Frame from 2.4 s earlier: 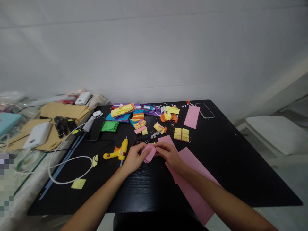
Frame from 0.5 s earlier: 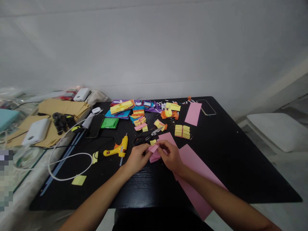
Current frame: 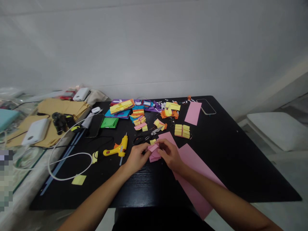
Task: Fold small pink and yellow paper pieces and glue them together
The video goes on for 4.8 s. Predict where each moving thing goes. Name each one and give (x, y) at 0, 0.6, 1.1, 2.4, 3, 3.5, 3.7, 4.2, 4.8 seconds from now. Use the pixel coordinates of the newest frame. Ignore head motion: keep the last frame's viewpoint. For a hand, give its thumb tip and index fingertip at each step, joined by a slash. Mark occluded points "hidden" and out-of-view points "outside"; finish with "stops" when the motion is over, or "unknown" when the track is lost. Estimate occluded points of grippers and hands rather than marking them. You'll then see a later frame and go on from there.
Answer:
left hand: (152, 149)/(153, 152) (153, 148)/(150, 156) (152, 147)/(152, 149) (152, 146)/(153, 145) (154, 147)/(153, 147) (155, 149)/(152, 145) (155, 150)/(152, 145) (155, 149)/(152, 146) (151, 145)/(152, 148)

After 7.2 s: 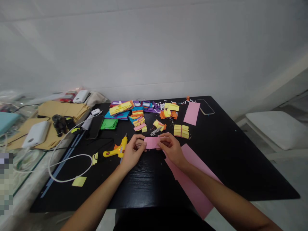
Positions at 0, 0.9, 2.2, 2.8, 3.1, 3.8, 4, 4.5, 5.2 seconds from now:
small folded pink paper: (152, 142) (152, 145) (151, 154) (150, 156) (150, 156) (154, 146) stops
left hand: (147, 142)/(145, 139) (149, 144)/(147, 144) (153, 147)/(152, 145) (152, 147)/(150, 151) (150, 144)/(148, 151) (151, 147)/(150, 142) (150, 148)/(150, 143) (152, 147)/(146, 145) (147, 145)/(148, 142)
right hand: (157, 143)/(160, 137) (155, 144)/(157, 143) (153, 150)/(157, 143) (152, 151)/(154, 146) (152, 150)/(154, 145) (158, 144)/(156, 137) (156, 144)/(157, 140) (157, 145)/(157, 142) (158, 144)/(156, 142)

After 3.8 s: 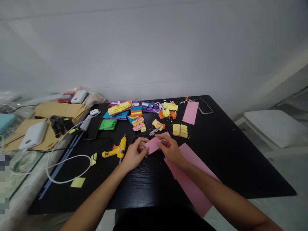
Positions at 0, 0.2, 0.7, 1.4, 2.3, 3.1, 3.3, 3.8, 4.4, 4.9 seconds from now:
left hand: (150, 146)/(149, 142) (149, 147)/(149, 142) (151, 147)/(145, 145) (146, 145)/(147, 142) (147, 144)/(149, 143) (147, 143)/(145, 138) (150, 147)/(147, 138) (147, 145)/(145, 139) (146, 145)/(145, 138) (148, 142)/(146, 141)
right hand: (157, 143)/(155, 136) (155, 144)/(156, 139) (156, 144)/(156, 141) (157, 144)/(155, 142) (156, 142)/(155, 141) (155, 144)/(157, 138) (158, 142)/(157, 137) (157, 144)/(157, 137) (154, 146)/(152, 142) (155, 146)/(154, 143)

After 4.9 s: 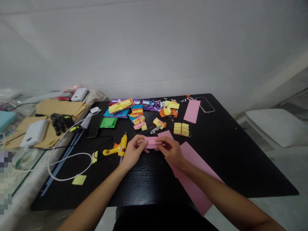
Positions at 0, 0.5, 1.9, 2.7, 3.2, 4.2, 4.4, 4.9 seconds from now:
small folded pink paper: (153, 142) (153, 142) (155, 147) (155, 148) (157, 150) (156, 151) (155, 150) (153, 146)
left hand: (149, 141)/(147, 140) (149, 141)/(147, 140) (151, 147)/(152, 143) (151, 144)/(149, 146) (151, 146)/(152, 147) (151, 144)/(151, 146) (150, 143)/(149, 146) (151, 142)/(148, 147)
right hand: (156, 144)/(155, 142) (157, 141)/(159, 138) (153, 147)/(154, 148) (153, 148)/(154, 148) (152, 148)/(152, 148) (152, 147)/(153, 150) (152, 147)/(155, 149) (153, 146)/(156, 141)

